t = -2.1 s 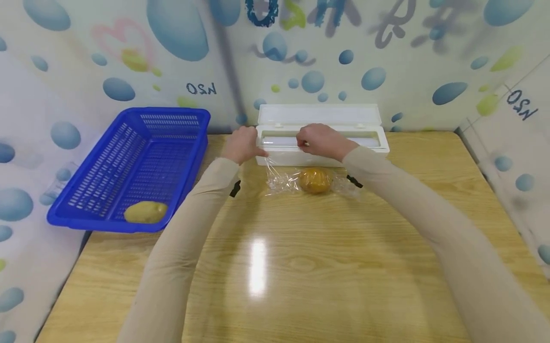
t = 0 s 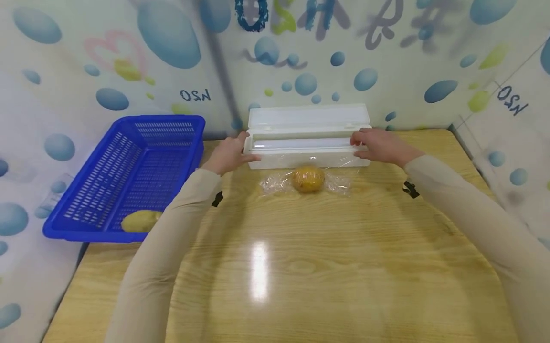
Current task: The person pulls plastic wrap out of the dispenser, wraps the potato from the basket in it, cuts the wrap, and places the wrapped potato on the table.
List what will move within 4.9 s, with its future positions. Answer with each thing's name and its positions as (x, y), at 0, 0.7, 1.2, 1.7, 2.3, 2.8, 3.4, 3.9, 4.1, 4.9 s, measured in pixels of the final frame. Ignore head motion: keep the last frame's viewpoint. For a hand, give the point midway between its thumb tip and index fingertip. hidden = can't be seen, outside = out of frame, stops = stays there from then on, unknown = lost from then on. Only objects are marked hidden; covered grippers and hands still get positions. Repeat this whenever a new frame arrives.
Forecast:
left hand: (249, 149) (254, 150) (252, 152) (253, 150) (258, 161) (270, 178) (269, 182) (265, 178) stops
right hand: (349, 152) (350, 152) (364, 151) (358, 153) (338, 170) (332, 180) (329, 189) (330, 179) (332, 169) (337, 174)

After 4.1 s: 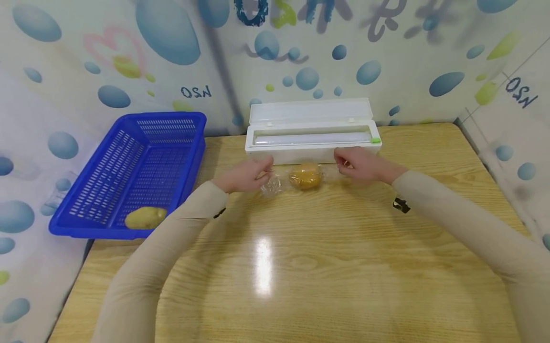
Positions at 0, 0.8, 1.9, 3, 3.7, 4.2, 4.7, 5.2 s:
left hand: (265, 173) (268, 174) (255, 161) (280, 180) (277, 180) (290, 177) (293, 169) (295, 165)
right hand: (334, 165) (339, 171) (340, 151) (330, 180) (335, 178) (313, 174) (317, 171) (315, 175)

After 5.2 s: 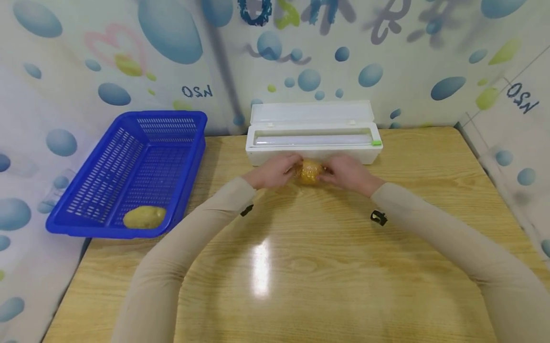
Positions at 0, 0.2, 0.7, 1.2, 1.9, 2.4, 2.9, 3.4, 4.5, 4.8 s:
orange-brown potato: (310, 171) (308, 178) (309, 181) (310, 184) (307, 185) stops
sheet of clear plastic wrap: (310, 171) (311, 180) (309, 182) (312, 186) (310, 187) (316, 196) (315, 196) (316, 196) (306, 188) (309, 192)
left hand: (296, 166) (300, 165) (301, 171) (305, 172) (305, 173) (307, 177) (308, 177) (308, 180) (308, 175) (306, 174)
right hand: (316, 177) (314, 182) (315, 193) (319, 198) (317, 200) (313, 202) (313, 200) (317, 199) (310, 200) (311, 199)

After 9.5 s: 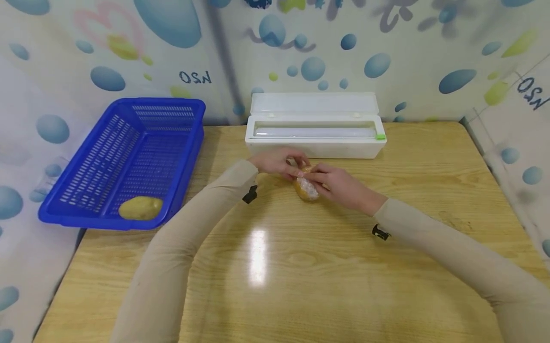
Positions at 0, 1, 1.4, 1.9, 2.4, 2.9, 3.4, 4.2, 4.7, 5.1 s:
left hand: (302, 171) (302, 179) (305, 173) (303, 173) (303, 174) (302, 174) (299, 175) (298, 175) (294, 180) (303, 181)
right hand: (303, 182) (309, 188) (309, 191) (316, 199) (313, 198) (312, 193) (308, 186) (305, 179) (304, 176) (317, 194)

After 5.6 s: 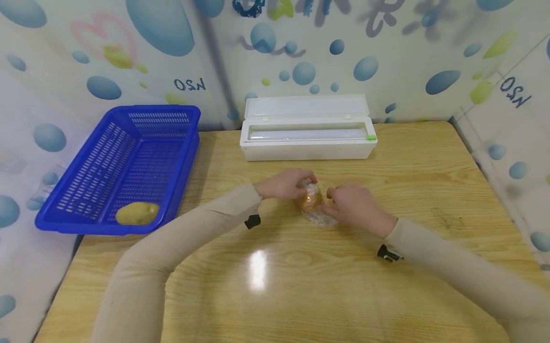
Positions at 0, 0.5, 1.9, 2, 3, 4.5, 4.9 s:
orange-brown potato: (309, 198) (308, 190) (307, 185) stops
sheet of clear plastic wrap: (314, 203) (312, 196) (311, 191) (311, 191) (312, 192) (308, 183) (307, 183)
left hand: (307, 187) (306, 177) (305, 171) stops
right hand: (321, 208) (318, 212) (308, 202) (307, 202) (314, 199) unknown

